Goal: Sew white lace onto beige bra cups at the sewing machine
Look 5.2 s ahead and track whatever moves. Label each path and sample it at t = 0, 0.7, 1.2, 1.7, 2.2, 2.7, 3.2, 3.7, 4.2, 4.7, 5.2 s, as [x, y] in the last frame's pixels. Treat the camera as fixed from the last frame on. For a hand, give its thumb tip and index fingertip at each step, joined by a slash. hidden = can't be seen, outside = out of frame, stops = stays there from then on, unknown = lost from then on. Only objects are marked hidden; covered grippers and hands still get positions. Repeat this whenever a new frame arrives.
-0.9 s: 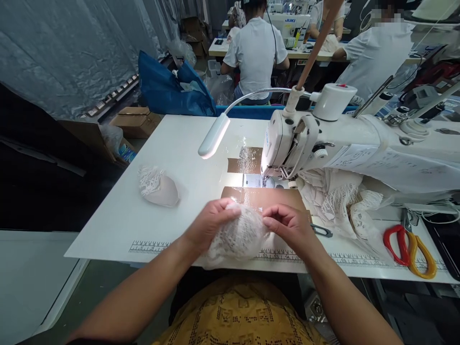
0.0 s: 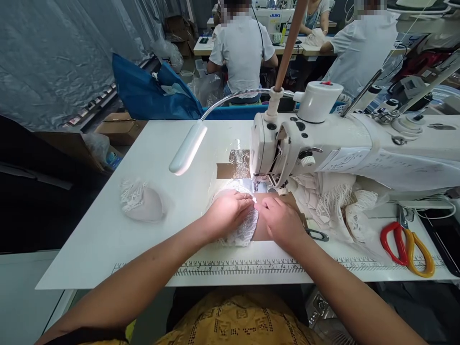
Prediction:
beige bra cup with white lace: [236, 215] [234, 195] [232, 189] [199, 207] [199, 207] [199, 207] [174, 212] [163, 201] stops
beige bra cup with white lace: [142, 201] [142, 201] [142, 201] [142, 201] [211, 250] [254, 239] [253, 240] [252, 242] [249, 276] [233, 264] [247, 256]
left hand: [253, 207]/[256, 208] [252, 196]/[257, 191] [249, 195]/[252, 184] [192, 227]/[192, 192] [183, 265]/[176, 276] [238, 243]/[232, 256] [193, 237]/[191, 205] [208, 254]/[217, 247] [220, 288]/[230, 251] [208, 253]/[219, 247] [215, 280]/[212, 285]
right hand: [269, 212]/[259, 213] [269, 208]/[256, 197] [269, 207]/[255, 195] [267, 208]/[257, 199] [197, 287]/[197, 237] [254, 243]/[254, 251] unknown

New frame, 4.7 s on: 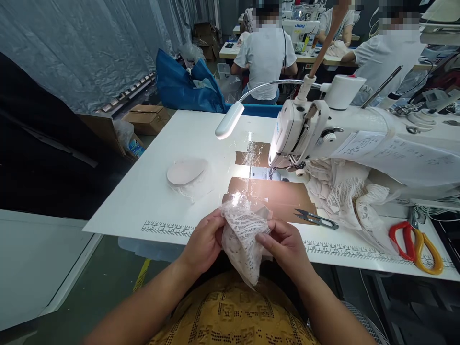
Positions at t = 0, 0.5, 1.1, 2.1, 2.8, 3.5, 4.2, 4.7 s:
beige bra cup with white lace: [244, 238] [258, 232] [252, 243] [244, 218] [247, 179] [249, 180] [250, 175] [255, 210]
left hand: [230, 213]/[238, 212] [233, 238]/[230, 241] [253, 241]/[251, 236] [234, 183]/[230, 192] [273, 194]/[265, 200] [267, 180]/[271, 178] [260, 177]/[266, 171] [253, 194]/[266, 193]
right hand: [260, 234]/[261, 239] [274, 222]/[278, 224] [258, 222]/[259, 228] [278, 204]/[275, 199] [279, 196]/[272, 199] [281, 191]/[270, 185] [284, 192]/[271, 186] [282, 192]/[271, 191]

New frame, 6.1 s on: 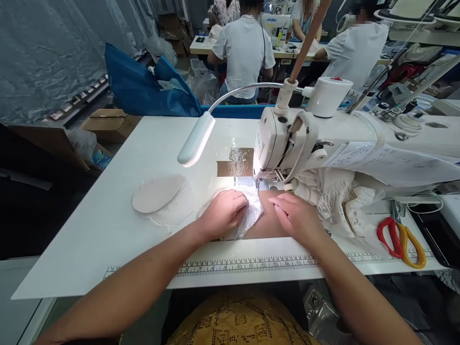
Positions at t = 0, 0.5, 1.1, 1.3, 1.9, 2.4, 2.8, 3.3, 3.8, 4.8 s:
beige bra cup with white lace: [239, 209] [238, 211] [234, 207] [234, 207] [235, 208] [235, 208] [236, 202] [233, 187] [233, 183] [241, 215]
left hand: [246, 207]/[243, 214] [244, 205]/[245, 210] [247, 216]/[259, 214] [247, 215]/[260, 213] [247, 215]/[260, 207] [241, 215]/[255, 203] [242, 207]/[256, 196] [246, 196]/[257, 194] [243, 189]/[257, 188] unknown
right hand: [279, 207]/[268, 202] [270, 217]/[258, 212] [280, 225]/[262, 221] [280, 225]/[262, 221] [278, 221]/[263, 219] [278, 222]/[263, 219] [277, 217]/[263, 217] [272, 207]/[259, 202] [270, 202]/[256, 193] [272, 202]/[259, 196]

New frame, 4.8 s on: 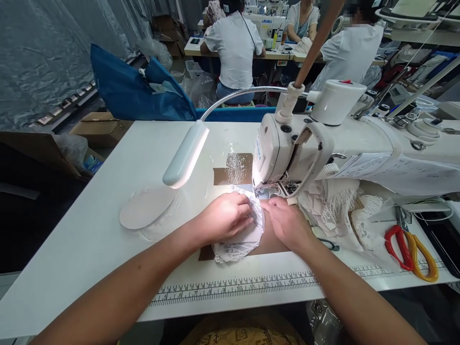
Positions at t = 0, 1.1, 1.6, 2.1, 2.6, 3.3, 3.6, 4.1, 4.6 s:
beige bra cup with white lace: [241, 227] [238, 227] [238, 214] [237, 211] [236, 210] stops
right hand: [274, 212]/[259, 206] [271, 214]/[258, 210] [273, 218]/[258, 218] [274, 217]/[258, 210] [272, 215]/[258, 209] [274, 211]/[260, 202] [274, 211]/[258, 206] stops

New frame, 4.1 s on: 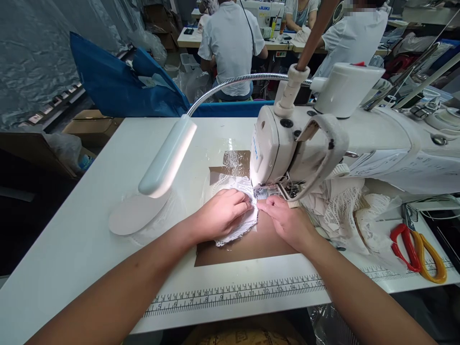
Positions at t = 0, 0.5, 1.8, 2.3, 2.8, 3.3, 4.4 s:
beige bra cup with white lace: [234, 209] [234, 209] [233, 208] [233, 207] [233, 206] [232, 204] [231, 199]
left hand: [245, 213]/[251, 211] [246, 212]/[251, 211] [241, 212]/[250, 210] [243, 214]/[255, 207] [243, 214]/[255, 204] stops

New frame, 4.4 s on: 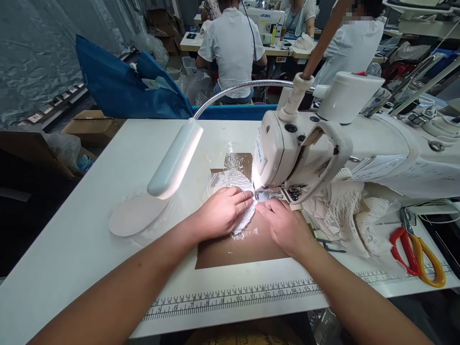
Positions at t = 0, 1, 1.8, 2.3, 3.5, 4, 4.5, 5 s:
beige bra cup with white lace: [233, 201] [234, 199] [233, 199] [231, 197] [234, 196] [232, 193] stops
left hand: [247, 212]/[256, 203] [244, 217]/[257, 214] [248, 223]/[255, 208] [249, 222]/[247, 225] [249, 216]/[256, 207] [247, 217]/[252, 212] [245, 213]/[246, 215] [249, 204]/[245, 211]
right hand: [273, 217]/[256, 207] [273, 222]/[256, 216] [273, 215]/[257, 205] [259, 217]/[258, 218] [268, 218]/[256, 211] [272, 211]/[260, 203] [259, 208]/[257, 205] [259, 210]/[257, 202]

